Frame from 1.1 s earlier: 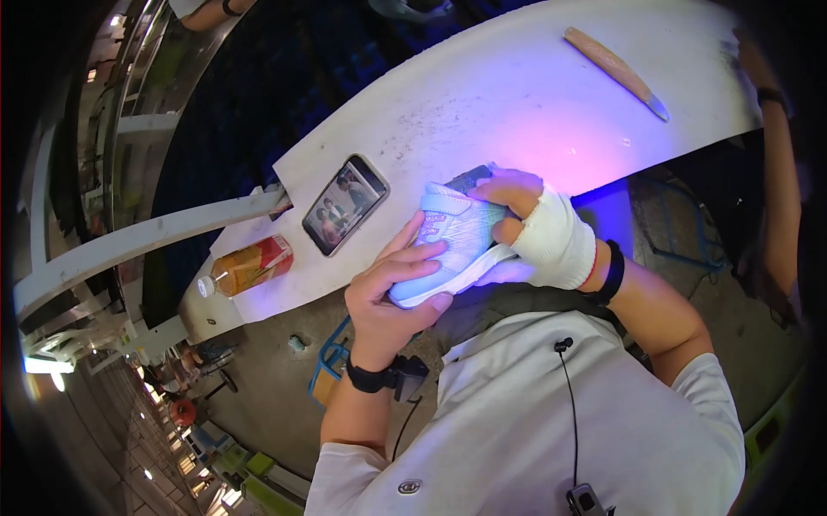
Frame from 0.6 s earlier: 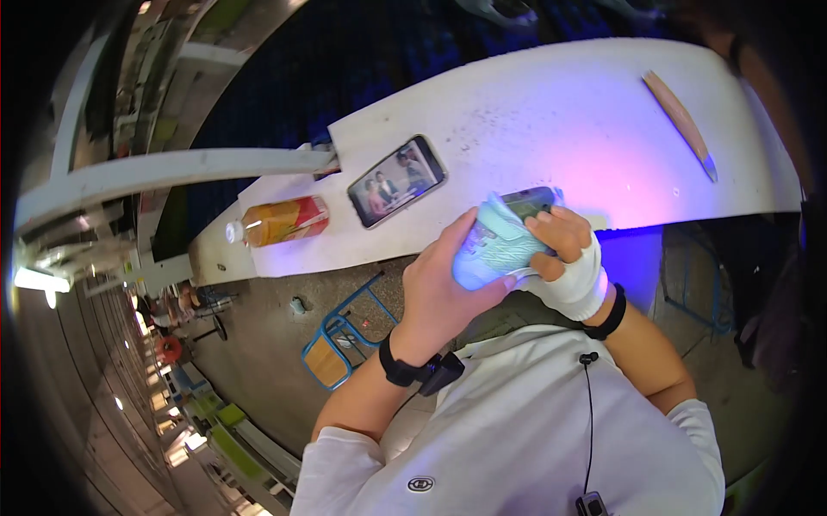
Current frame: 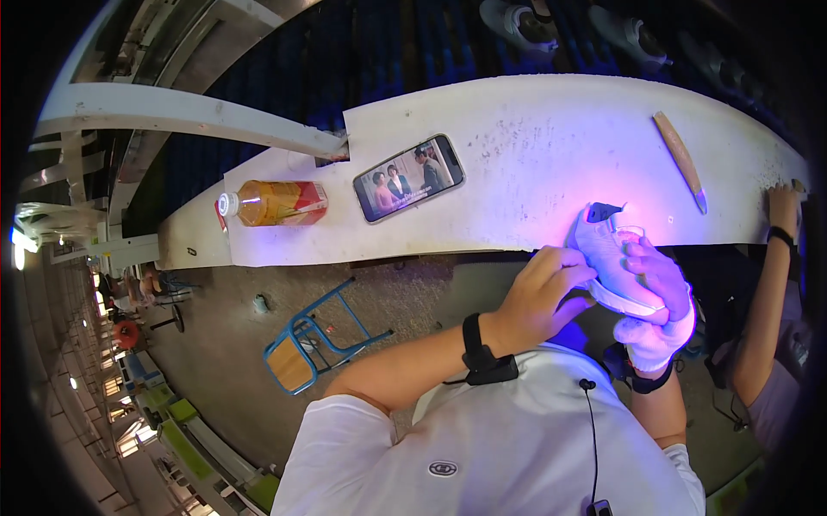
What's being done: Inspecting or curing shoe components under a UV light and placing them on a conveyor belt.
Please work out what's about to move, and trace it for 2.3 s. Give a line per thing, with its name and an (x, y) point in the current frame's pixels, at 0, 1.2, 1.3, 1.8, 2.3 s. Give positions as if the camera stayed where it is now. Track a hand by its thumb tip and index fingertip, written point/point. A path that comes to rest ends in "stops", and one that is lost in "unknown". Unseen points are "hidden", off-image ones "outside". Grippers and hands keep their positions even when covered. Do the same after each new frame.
light blue sneaker with white sole: (616, 264) (637, 258) (634, 254) (617, 225) (561, 190)
left hand: (587, 305)/(595, 270) (622, 294)/(628, 258) (613, 284)/(626, 239) (609, 272)/(608, 185) (577, 227)/(547, 180)
right hand: (602, 347)/(643, 272) (647, 297)/(658, 261) (660, 286)/(664, 258) (621, 262)/(623, 173) (597, 114)/(581, 133)

